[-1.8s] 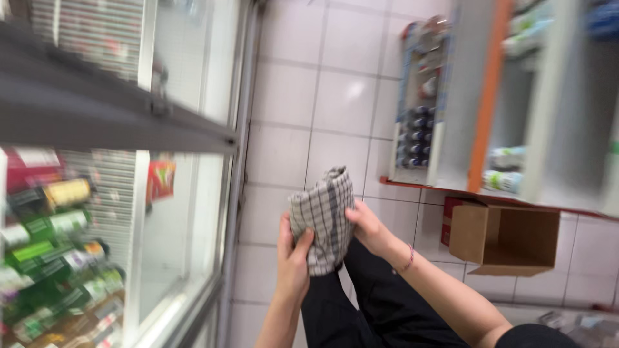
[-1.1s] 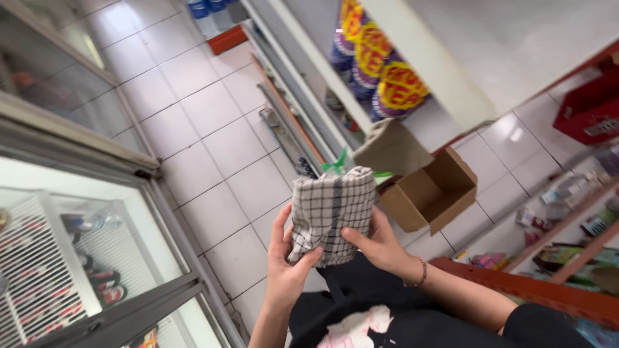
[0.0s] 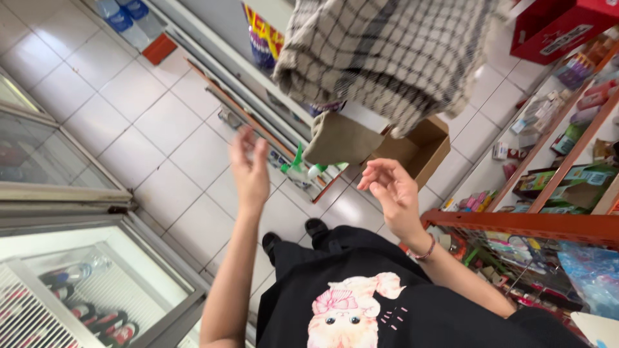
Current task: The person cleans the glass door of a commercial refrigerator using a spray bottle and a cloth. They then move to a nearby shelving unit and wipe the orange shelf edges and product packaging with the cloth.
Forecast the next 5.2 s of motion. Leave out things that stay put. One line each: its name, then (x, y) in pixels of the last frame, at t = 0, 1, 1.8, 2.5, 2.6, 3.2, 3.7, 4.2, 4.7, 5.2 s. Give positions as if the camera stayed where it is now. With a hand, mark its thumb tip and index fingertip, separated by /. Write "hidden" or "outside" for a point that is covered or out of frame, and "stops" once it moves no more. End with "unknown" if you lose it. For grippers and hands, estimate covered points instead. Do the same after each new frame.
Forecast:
green spray bottle: (309, 170) (121, 286) outside hidden hidden hidden outside outside outside outside
left hand: (265, 138)/(251, 124) (132, 277)/(132, 297) outside unknown
right hand: (372, 185)/(369, 166) (211, 270)/(167, 235) outside unknown

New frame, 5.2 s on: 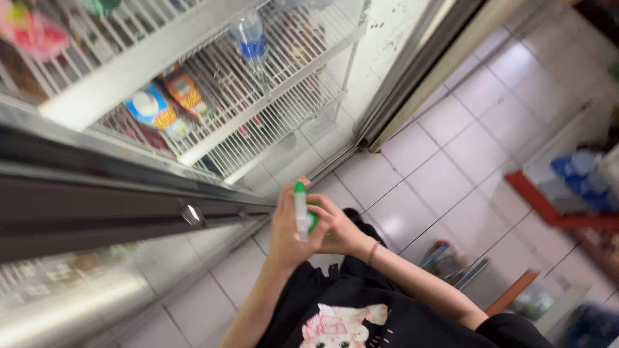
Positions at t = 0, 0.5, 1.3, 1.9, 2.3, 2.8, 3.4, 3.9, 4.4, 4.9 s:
green spray bottle: (305, 215) (361, 280) outside outside outside outside outside hidden hidden hidden
olive-brown cloth: hidden hidden outside outside outside outside (399, 310) (340, 157) outside (321, 15)
left hand: (329, 218)/(307, 184) (325, 292)/(342, 253) outside outside outside outside (355, 255)/(384, 231) (272, 185)/(268, 152) (228, 62)/(239, 64) (290, 68)/(270, 40)
right hand: (304, 244)/(301, 207) (337, 280)/(338, 261) outside outside outside outside outside/(438, 320) (410, 139)/(417, 124) outside (322, 51)/(317, 9)

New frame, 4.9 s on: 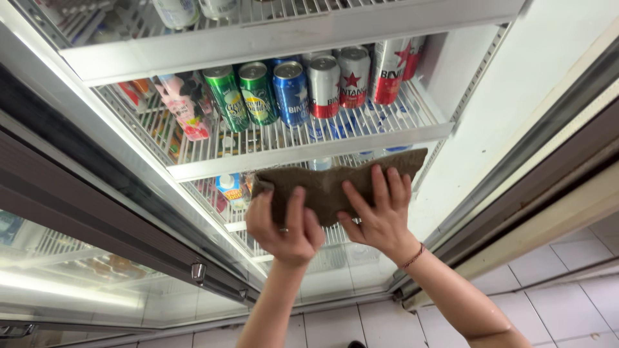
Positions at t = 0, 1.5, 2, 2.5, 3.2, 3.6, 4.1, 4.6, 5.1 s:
olive-brown cloth: (331, 190) hidden hidden hidden hidden hidden (579, 37) outside outside

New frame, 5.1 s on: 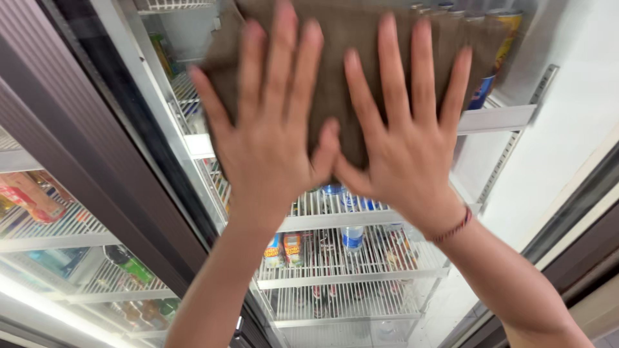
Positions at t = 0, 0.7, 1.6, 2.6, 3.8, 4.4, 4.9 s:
olive-brown cloth: (339, 92) (295, 234) (288, 289) (378, 251) (460, 287) (469, 272) (498, 278)
left hand: (332, 125)/(312, 53) (289, 253)/(280, 224) (286, 300)/(278, 275) (379, 268)/(368, 239) (468, 294)/(461, 270) (487, 280)/(474, 255) (536, 289)/(548, 267)
right hand: (338, 138)/(355, 70) (290, 262)/(290, 227) (296, 305)/(299, 277) (378, 264)/(384, 231) (465, 295)/(472, 269) (489, 283)/(482, 266) (517, 294)/(531, 277)

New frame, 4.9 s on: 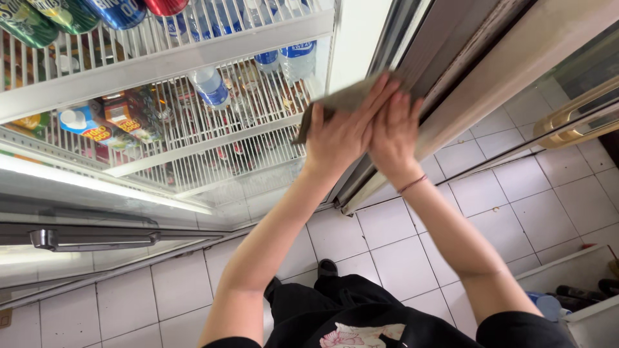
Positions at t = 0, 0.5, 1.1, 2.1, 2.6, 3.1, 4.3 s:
olive-brown cloth: (348, 104) (285, 137) (230, 194) (194, 207) (237, 219) (249, 219) (244, 204)
left hand: (378, 110)/(391, 80) (304, 147)/(295, 121) (228, 198)/(218, 189) (199, 217)/(186, 205) (238, 220)/(228, 218) (253, 220)/(240, 221) (269, 200)/(260, 188)
right hand: (373, 116)/(385, 94) (302, 151)/(312, 129) (242, 205)/(229, 192) (196, 219)/(183, 208) (238, 223)/(231, 220) (254, 224)/(246, 220) (321, 207)/(322, 204)

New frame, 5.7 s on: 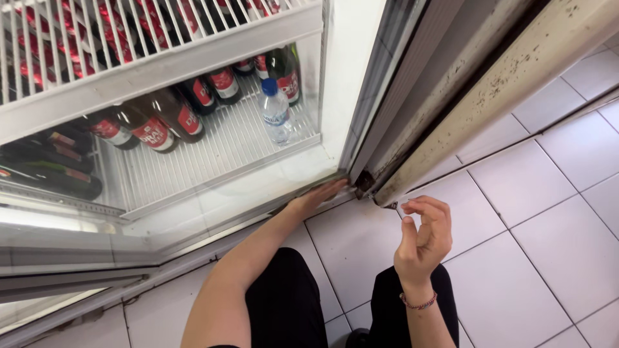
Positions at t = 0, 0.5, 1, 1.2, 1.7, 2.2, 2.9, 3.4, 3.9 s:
olive-brown cloth: (314, 191) (192, 40) (216, 224) (158, 175) (143, 247) outside (163, 258) (200, 212) (295, 193)
left hand: (323, 196)/(348, 183) (290, 44)/outside (258, 203)/(208, 208) (233, 157)/(143, 152) (199, 217)/(117, 238) (29, 172)/outside (175, 246)/(137, 257) (237, 206)/(223, 190) (312, 192)/(322, 169)
right hand: (408, 216)/(411, 205) (354, 208)/(352, 201) (304, 216)/(296, 210) (286, 222)/(278, 216) (244, 247)/(234, 243) (211, 266)/(199, 264) (248, 276)/(239, 277) (273, 268)/(266, 266) (326, 256)/(320, 252)

